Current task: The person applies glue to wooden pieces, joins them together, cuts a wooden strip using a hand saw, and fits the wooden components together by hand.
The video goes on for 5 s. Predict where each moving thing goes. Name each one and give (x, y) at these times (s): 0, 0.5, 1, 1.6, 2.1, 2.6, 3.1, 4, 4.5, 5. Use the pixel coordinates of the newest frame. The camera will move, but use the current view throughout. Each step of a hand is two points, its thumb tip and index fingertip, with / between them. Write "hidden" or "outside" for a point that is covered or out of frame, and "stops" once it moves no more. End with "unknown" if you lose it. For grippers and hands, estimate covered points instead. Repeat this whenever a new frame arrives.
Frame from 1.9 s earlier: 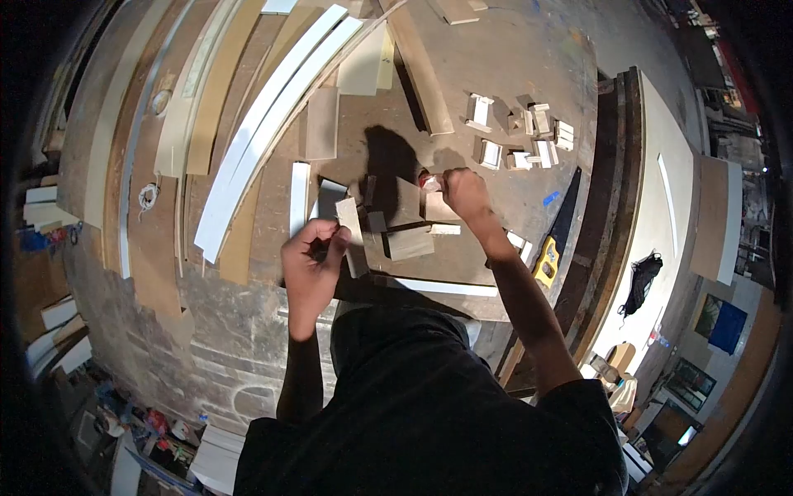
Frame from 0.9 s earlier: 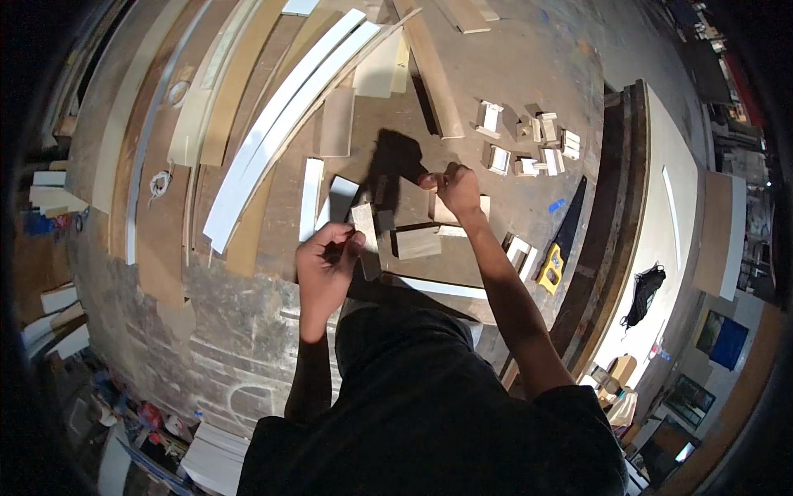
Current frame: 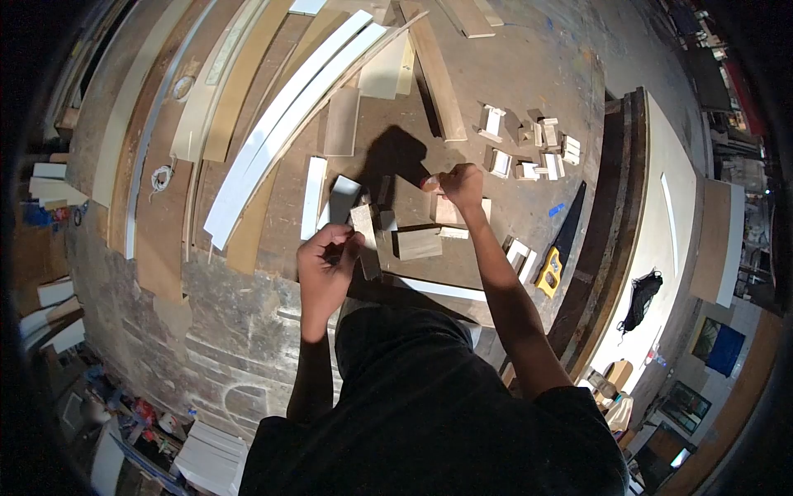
short flat wooden slat: (365, 242) (365, 245) (369, 247) (365, 245) (394, 256) (466, 326) (475, 355) (486, 355) (493, 346) (489, 352)
wooden glue spreader stick: (435, 182) (442, 184) hidden hidden (486, 219) (535, 301) (551, 322) (537, 321) (522, 314) (560, 319)
left hand: (359, 237)/(356, 237) (359, 241)/(354, 241) (362, 244)/(357, 244) (358, 242)/(355, 241) (387, 248)/(383, 244) (463, 319)/(455, 312) (479, 347)/(470, 335) (488, 347)/(478, 341) stops
right hand: (442, 172)/(449, 181) (446, 173)/(449, 185) (437, 169)/(445, 173) (414, 174)/(425, 167) (511, 227)/(507, 231) (544, 319)/(561, 304) (560, 340)/(576, 322) (553, 341)/(558, 328) (545, 331)/(542, 322) (580, 339)/(578, 322)

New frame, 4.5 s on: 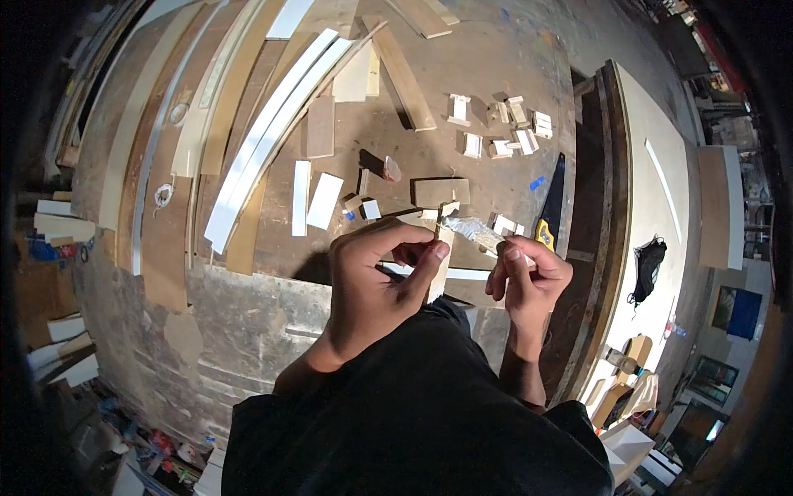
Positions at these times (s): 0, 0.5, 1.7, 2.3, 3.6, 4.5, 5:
short flat wooden slat: (442, 252) (441, 260) (434, 277) (436, 245) (441, 238) (446, 246) (453, 255)
wooden glue spreader stick: (478, 233) (518, 230) (490, 235) (511, 224) (492, 223) (505, 230) (516, 231)
left hand: (445, 246)/(434, 243) (441, 248)/(432, 247) (440, 256)/(438, 250) (433, 233)/(427, 233) (438, 234)/(434, 229) (443, 242)/(436, 237) (451, 250)/(445, 243)
right hand: (507, 248)/(502, 240) (545, 247)/(539, 231) (515, 250)/(521, 227) (536, 241)/(531, 231) (519, 226)/(514, 234) (530, 233)/(527, 239) (540, 229)/(531, 238)

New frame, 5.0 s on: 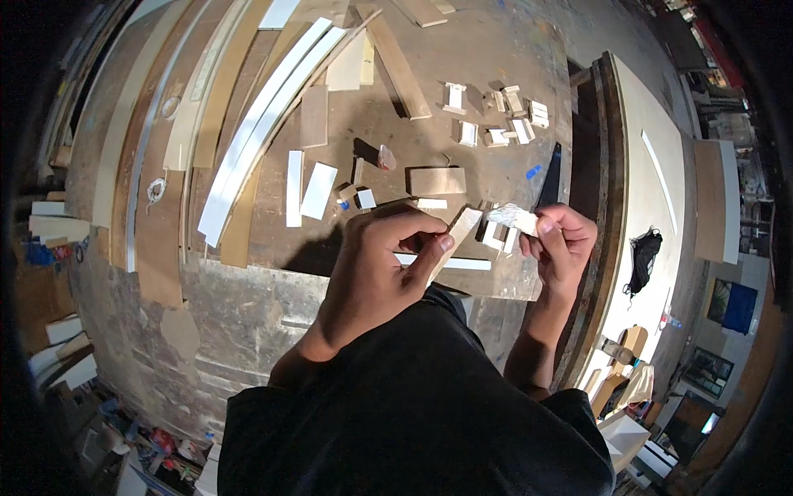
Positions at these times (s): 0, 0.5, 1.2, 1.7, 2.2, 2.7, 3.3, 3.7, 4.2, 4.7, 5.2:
short flat wooden slat: (452, 244) (455, 248) (440, 243) (338, 233) (334, 233) (337, 227) (387, 211) (414, 213) (515, 249) (549, 259) (514, 212)
wooden glue spreader stick: (517, 219) (499, 220) (545, 202) (414, 165) (391, 159) (384, 152) stops
left hand: (450, 239)/(444, 232) (456, 242)/(448, 237) (441, 236)/(433, 231) (330, 227)/(328, 222) (326, 228)/(322, 225) (329, 224)/(325, 218) (381, 205)/(380, 200) (406, 207)/(406, 206) (514, 247)/(515, 243) (544, 256)/(542, 252) (495, 219)/(492, 214)
right hand: (540, 218)/(531, 227) (526, 222)/(521, 229) (559, 212)/(548, 219) (429, 166)/(427, 162) (395, 159)/(399, 161) (516, 139)/(525, 125) (550, 405)/(567, 386) (600, 400)/(613, 388) (521, 252)/(519, 235) (552, 263)/(549, 251) (521, 222)/(521, 213)

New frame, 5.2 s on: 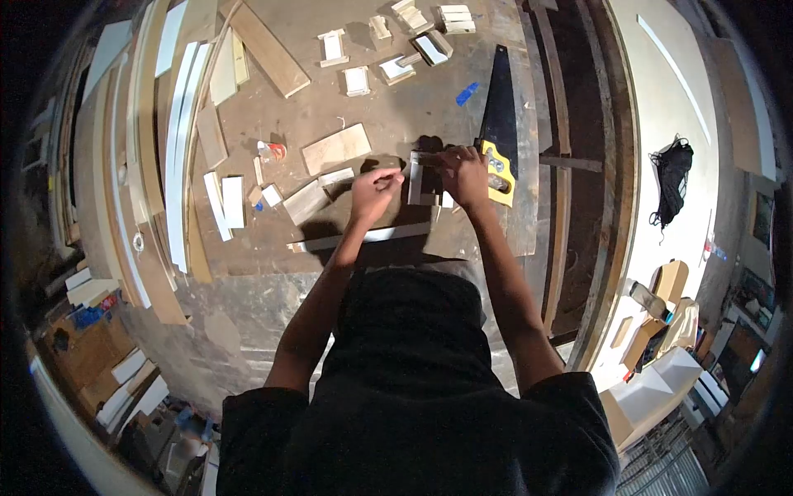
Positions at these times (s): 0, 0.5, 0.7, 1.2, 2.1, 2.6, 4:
left hand: (400, 177)/(398, 170) (415, 157)/(410, 151) stops
right hand: (442, 169)/(440, 158) (434, 164)/(434, 152) (432, 163)/(432, 155) (462, 168)/(467, 156) (453, 166)/(456, 154) (457, 160)/(458, 154) (456, 160)/(456, 152)

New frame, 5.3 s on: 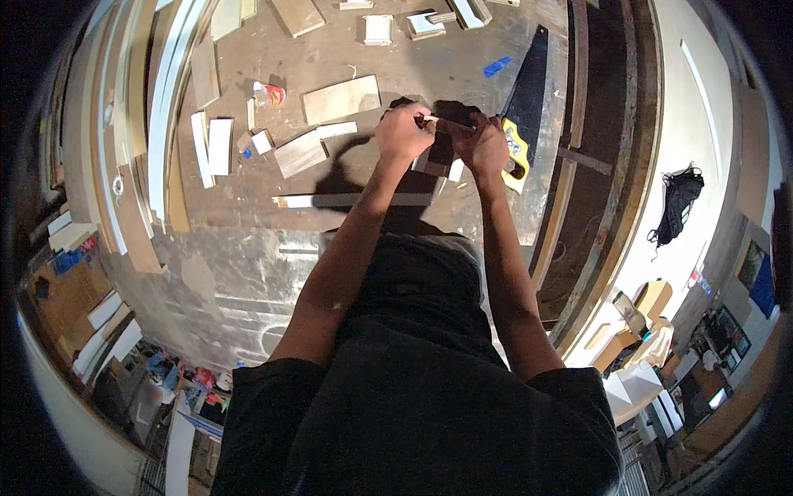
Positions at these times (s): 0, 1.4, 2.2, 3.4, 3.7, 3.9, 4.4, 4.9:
long white-faced wooden strip: (351, 200) (351, 200) (351, 200) (338, 193) (335, 192) (325, 198) (250, 167) (207, 216)
left hand: (430, 125)/(426, 112) (412, 124)/(409, 113) (320, 205)/(317, 199) unknown
right hand: (456, 129)/(473, 115) (445, 124)/(469, 122) (500, 116)/(497, 121) unknown

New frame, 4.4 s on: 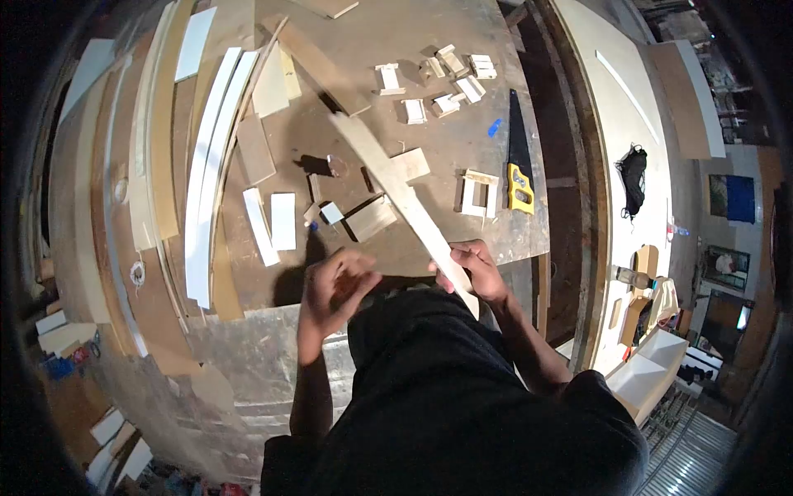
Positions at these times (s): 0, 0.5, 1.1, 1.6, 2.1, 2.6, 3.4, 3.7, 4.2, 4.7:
long white-faced wooden strip: (404, 205) (387, 248) (449, 272) (447, 215) (444, 208) (444, 206) stops
left hand: (369, 269)/(362, 272) (351, 236)/(358, 234) (438, 276)/(431, 262) (443, 217)/(442, 218) (447, 208)/(445, 208) (445, 206)/(444, 208) (444, 208)/(443, 212) (444, 207)/(442, 212) (440, 205)/(435, 212) (438, 204)/(434, 210)
right hand: (453, 251)/(435, 268) (485, 287)/(475, 277) (512, 259)/(508, 253) (506, 220)/(503, 216) (500, 218)/(500, 215) stops

